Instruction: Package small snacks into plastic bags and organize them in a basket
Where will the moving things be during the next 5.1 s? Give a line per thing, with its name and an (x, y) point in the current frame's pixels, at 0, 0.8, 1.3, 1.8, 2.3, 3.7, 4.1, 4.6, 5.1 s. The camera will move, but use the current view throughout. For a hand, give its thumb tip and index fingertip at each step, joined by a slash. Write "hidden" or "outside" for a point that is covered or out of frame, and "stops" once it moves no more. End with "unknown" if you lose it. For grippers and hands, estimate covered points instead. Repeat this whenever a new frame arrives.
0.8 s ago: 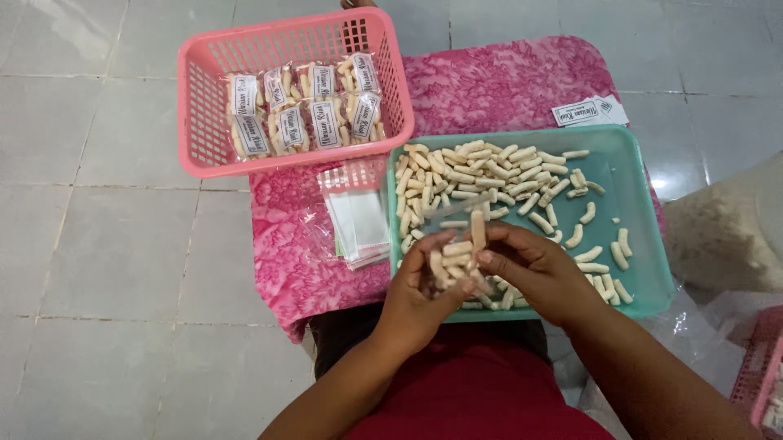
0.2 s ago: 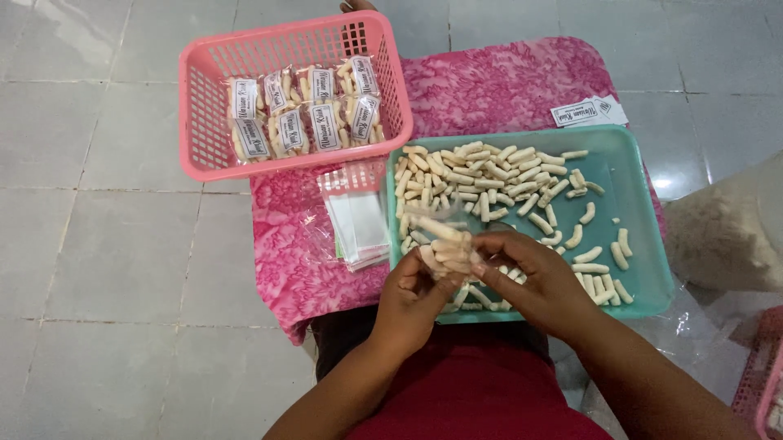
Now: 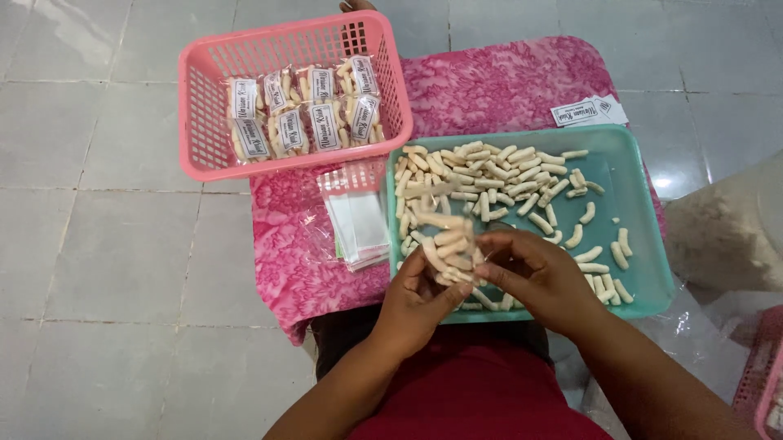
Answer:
clear plastic bag of snack sticks: (445, 240) (461, 251) (474, 257) (465, 259) (466, 262) (476, 274) (476, 274) (467, 278) (464, 277)
left hand: (467, 284)/(454, 264) (462, 279)/(456, 254) (466, 279)/(457, 258) (450, 266)/(450, 267) (452, 270)/(446, 265) (459, 275)/(458, 266) (461, 276)/(459, 265) (463, 281)/(455, 271) (461, 275)/(452, 273)
right hand: (486, 273)/(477, 244) (476, 292)/(467, 259) (478, 276)/(480, 266) (476, 278)/(468, 261) (478, 273)/(470, 244) (478, 260)/(480, 224) (486, 250)/(481, 222) (480, 255)/(470, 240) (481, 254)/(469, 227)

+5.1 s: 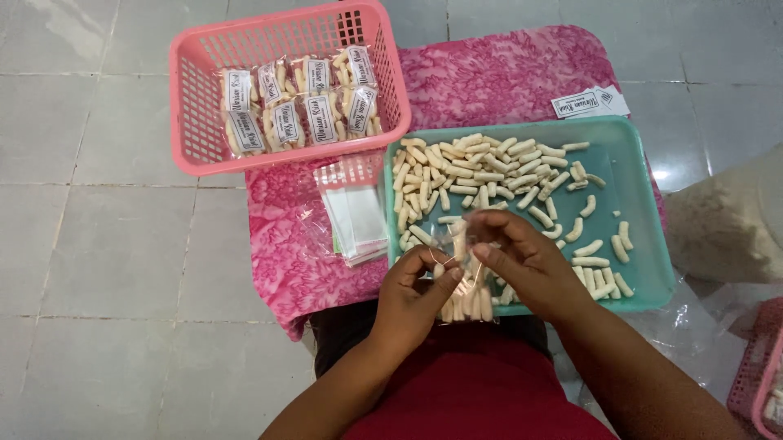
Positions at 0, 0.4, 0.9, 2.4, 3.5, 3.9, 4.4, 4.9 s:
clear plastic bag of snack sticks: (464, 273) (468, 269) (470, 278) (362, 246) (367, 273) (380, 272) (403, 272) (423, 275)
metal spoon: hidden hidden hidden (518, 258) (479, 244) (539, 199) (526, 184) (548, 192)
spoonful of pale snack sticks: hidden hidden hidden hidden hidden (466, 220) (450, 221) (468, 226)
left hand: (461, 270)/(451, 268) (456, 269)/(456, 266) (462, 271)/(461, 264) (363, 269)/(369, 237) (368, 311)/(365, 276) (371, 310)/(374, 254) (393, 313)/(399, 248) (411, 314)/(423, 250)
right hand: (480, 249)/(468, 222) (491, 254)/(476, 222) (480, 247)/(462, 242) (581, 329)/(542, 308) (515, 221)/(502, 216) (591, 179)/(579, 167) (579, 155)/(563, 139) (614, 156)/(595, 138)

